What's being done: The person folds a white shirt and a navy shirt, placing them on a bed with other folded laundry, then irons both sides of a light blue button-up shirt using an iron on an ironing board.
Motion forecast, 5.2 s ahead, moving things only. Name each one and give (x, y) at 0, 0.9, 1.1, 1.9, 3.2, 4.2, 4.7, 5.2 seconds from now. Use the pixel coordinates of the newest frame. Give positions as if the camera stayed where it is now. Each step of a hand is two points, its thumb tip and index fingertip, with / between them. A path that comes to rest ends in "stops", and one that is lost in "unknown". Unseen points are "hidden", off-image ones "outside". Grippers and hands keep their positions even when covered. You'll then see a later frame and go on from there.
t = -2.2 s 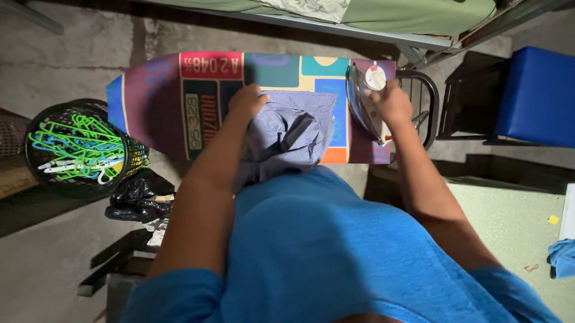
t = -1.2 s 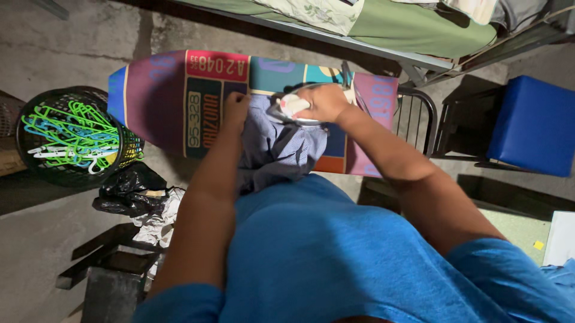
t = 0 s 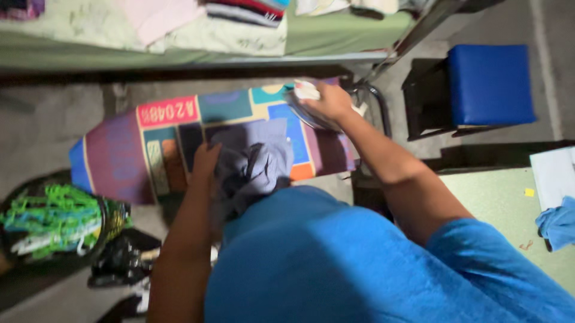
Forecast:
white clothes iron: (316, 106) (372, 111) (371, 109) (366, 103) stops
light blue button-up shirt: (253, 161) (295, 162) (298, 166) (306, 174) (176, 209) (210, 181) (208, 188) (219, 154)
left hand: (221, 143)/(213, 141) (294, 151)/(288, 152) (297, 152)/(290, 150) (303, 167)/(290, 169) (172, 178)/(184, 188) (104, 206)/(100, 196) (68, 201)/(57, 212) (196, 72)/(192, 64)
right hand: (301, 103)/(314, 89) (369, 94)/(377, 98) (370, 94)/(378, 99) (305, 123)/(290, 124) (225, 205)/(232, 177) (285, 104)/(284, 97) (321, 119)/(324, 119) (336, 112)/(334, 112)

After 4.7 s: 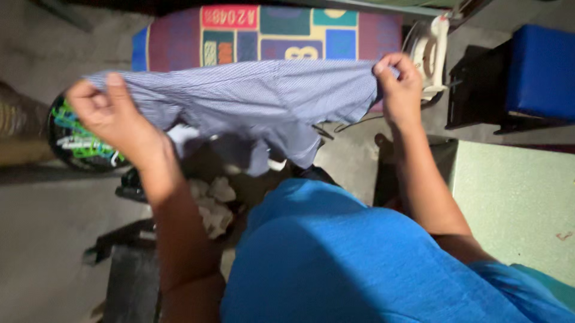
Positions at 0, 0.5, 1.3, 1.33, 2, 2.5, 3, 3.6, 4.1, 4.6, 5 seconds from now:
white clothes iron: (429, 61) (429, 61) (429, 61) (429, 61) (429, 61) (430, 64) (433, 64) (360, 90) (354, 114) (348, 86) (363, 78)
light blue button-up shirt: (247, 106) (256, 88) (253, 87) (253, 86) (249, 75) (254, 75) (250, 71) (252, 77) (252, 83) (247, 82) (243, 77)
left hand: (115, 77)/(103, 85) outside (320, 122)/(324, 118) (320, 122)/(324, 119) (322, 141)/(332, 134) (327, 129)/(329, 117) (322, 125)/(320, 110) (312, 122)/(316, 117) (313, 131)/(312, 122) (307, 133)/(306, 124) (305, 131)/(304, 123)
right hand: (378, 66)/(381, 67) (387, 74)/(384, 74) (360, 113)/(365, 109) (360, 114)/(366, 110) (334, 108)/(333, 101) (426, 76)/(439, 65) (436, 65)/(441, 64) (346, 90)/(363, 90) (339, 116)/(350, 111) (336, 76)/(352, 80) (354, 75)/(369, 76)

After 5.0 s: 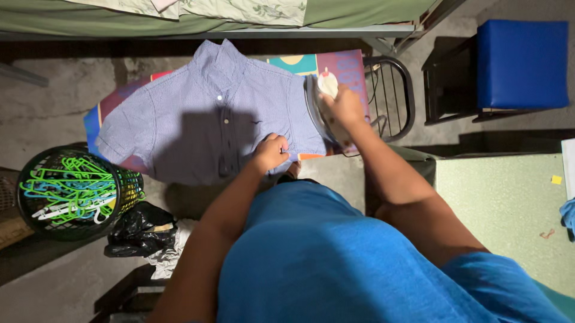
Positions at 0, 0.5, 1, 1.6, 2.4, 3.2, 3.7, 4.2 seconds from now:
white clothes iron: (329, 109) (321, 99) (332, 99) (294, 65) (310, 94) (290, 84) (298, 87) (292, 96)
light blue button-up shirt: (216, 117) (215, 112) (214, 101) (237, 105) (229, 112) (235, 106) stops
left hand: (288, 155)/(285, 148) (287, 150)/(284, 145) (279, 68)/(280, 53) (243, 50)/(236, 43) (250, 97)/(242, 94) (246, 90)/(250, 74) (237, 92)/(234, 88) (248, 84)/(240, 79)
right hand: (323, 96)/(338, 93) (309, 97)/(326, 90) (327, 104)/(331, 91) (281, 57)/(296, 48) (303, 100)/(306, 81) (278, 84)/(293, 72) (293, 91)/(298, 77) (287, 104)/(291, 87)

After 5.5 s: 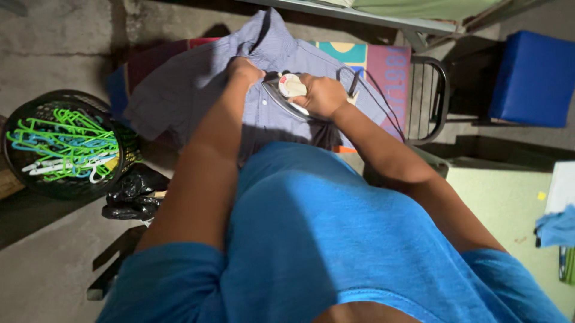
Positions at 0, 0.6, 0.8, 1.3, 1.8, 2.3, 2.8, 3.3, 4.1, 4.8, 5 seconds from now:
white clothes iron: (295, 94) (334, 93) (318, 74) (385, 103) (397, 111) (383, 134) (381, 147) (375, 126) (386, 137) (444, 103) (449, 114)
light blue button-up shirt: (252, 94) (251, 105) (250, 105) (262, 98) (270, 104) (272, 108) (273, 111) (270, 107) (269, 98) (273, 97) (275, 97)
left hand: (264, 78)/(254, 75) (258, 85)/(252, 84) (255, 86)/(249, 87) (308, 134)/(310, 127) (323, 166)/(328, 161) (319, 163)/(316, 162) (321, 162)/(320, 163) (320, 157)/(320, 157) (322, 151)/(323, 152) (330, 146)/(325, 144) (332, 145)/(328, 145)
right hand: (290, 102)/(297, 83) (323, 98)/(340, 86) (302, 72)/(322, 68) (365, 101)/(383, 94) (372, 103)/(388, 97) (362, 131)/(379, 129) (357, 147)/(370, 143) (354, 117)/(370, 124) (359, 133)/(374, 135) (401, 93)/(414, 90) (399, 118)/(408, 102)

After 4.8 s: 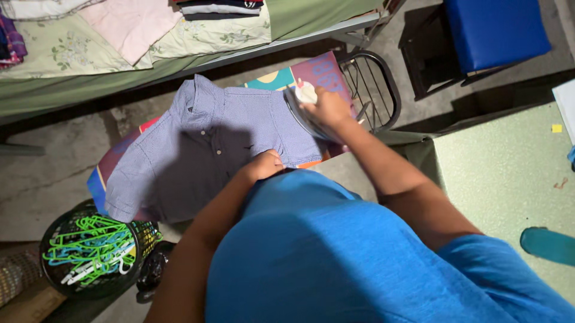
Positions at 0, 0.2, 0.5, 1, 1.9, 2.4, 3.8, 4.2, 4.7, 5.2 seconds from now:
white clothes iron: (313, 109) (318, 119) (312, 97) (368, 64) (370, 59) (354, 56) (354, 56) (354, 56) (375, 50) (379, 50)
light blue button-up shirt: (214, 148) (214, 148) (217, 142) (219, 127) (226, 131) (218, 134) (110, 89) (216, 118) (224, 111) (224, 113)
left hand: (284, 168)/(281, 167) (284, 166)/(283, 167) (288, 162)/(283, 163) (279, 87)/(281, 80) (233, 75)/(232, 78) (222, 94)/(213, 82) (101, 146)/(75, 145) (216, 172)/(216, 167) (264, 152)/(261, 147) (273, 151)/(270, 143)
right hand: (303, 104)/(318, 95) (310, 127)/(316, 108) (299, 99)/(314, 87) (354, 60)/(371, 54) (360, 56)/(376, 58) (308, 86)/(306, 73) outside (300, 112)/(298, 114) (384, 45)/(392, 31) (375, 32)/(380, 31)

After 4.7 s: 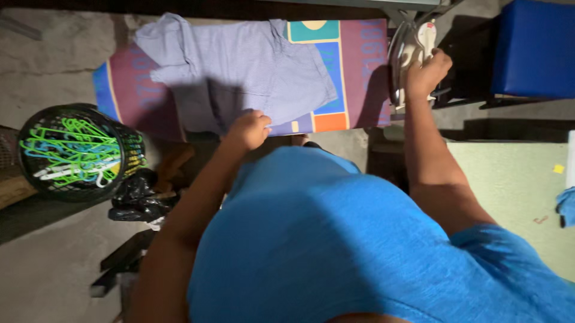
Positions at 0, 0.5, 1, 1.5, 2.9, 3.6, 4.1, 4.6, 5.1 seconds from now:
white clothes iron: (414, 61) (416, 62) (377, 70) (318, 72) (315, 64) (312, 81) (306, 102) (283, 111) (307, 107)
light blue button-up shirt: (238, 74) (236, 75) (235, 83) (227, 79) (237, 78) (240, 84) (241, 83) (247, 70) (256, 70)
left hand: (268, 131)/(266, 124) (276, 132)/(274, 123) (276, 132)/(270, 125) (273, 130)/(269, 124) (283, 136)/(272, 116) (226, 123)/(210, 129) (219, 126)/(217, 125) (218, 111)/(191, 119) (226, 130)/(217, 128)
right hand: (420, 59)/(434, 47) (415, 43)/(420, 44) (364, 56)/(373, 42) (305, 61)/(316, 53) (304, 49)/(315, 38) (299, 69)/(305, 50) (297, 93)/(295, 73) (278, 107)/(273, 88) (307, 103)/(302, 83)

